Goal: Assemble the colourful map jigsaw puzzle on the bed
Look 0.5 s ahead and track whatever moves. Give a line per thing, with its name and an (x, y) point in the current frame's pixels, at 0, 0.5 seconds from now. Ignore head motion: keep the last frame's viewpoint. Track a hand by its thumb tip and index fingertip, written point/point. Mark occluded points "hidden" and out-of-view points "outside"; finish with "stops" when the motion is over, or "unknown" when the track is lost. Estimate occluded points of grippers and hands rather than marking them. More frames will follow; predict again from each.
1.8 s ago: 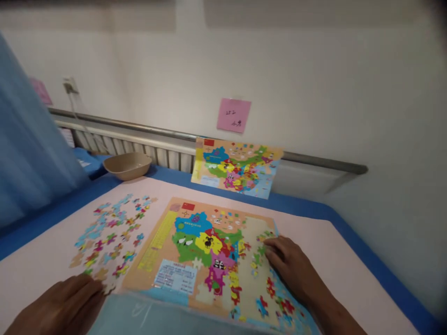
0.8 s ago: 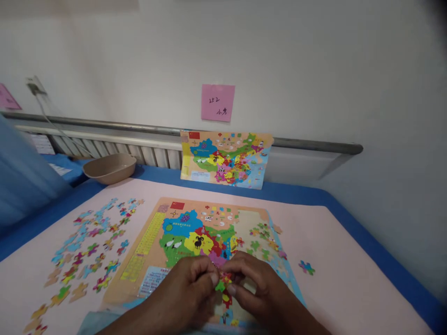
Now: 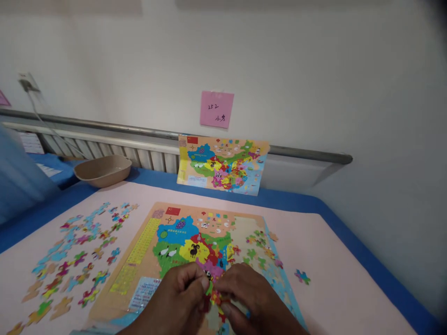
left hand: (216, 276)/(202, 297) (217, 287)/(205, 303)

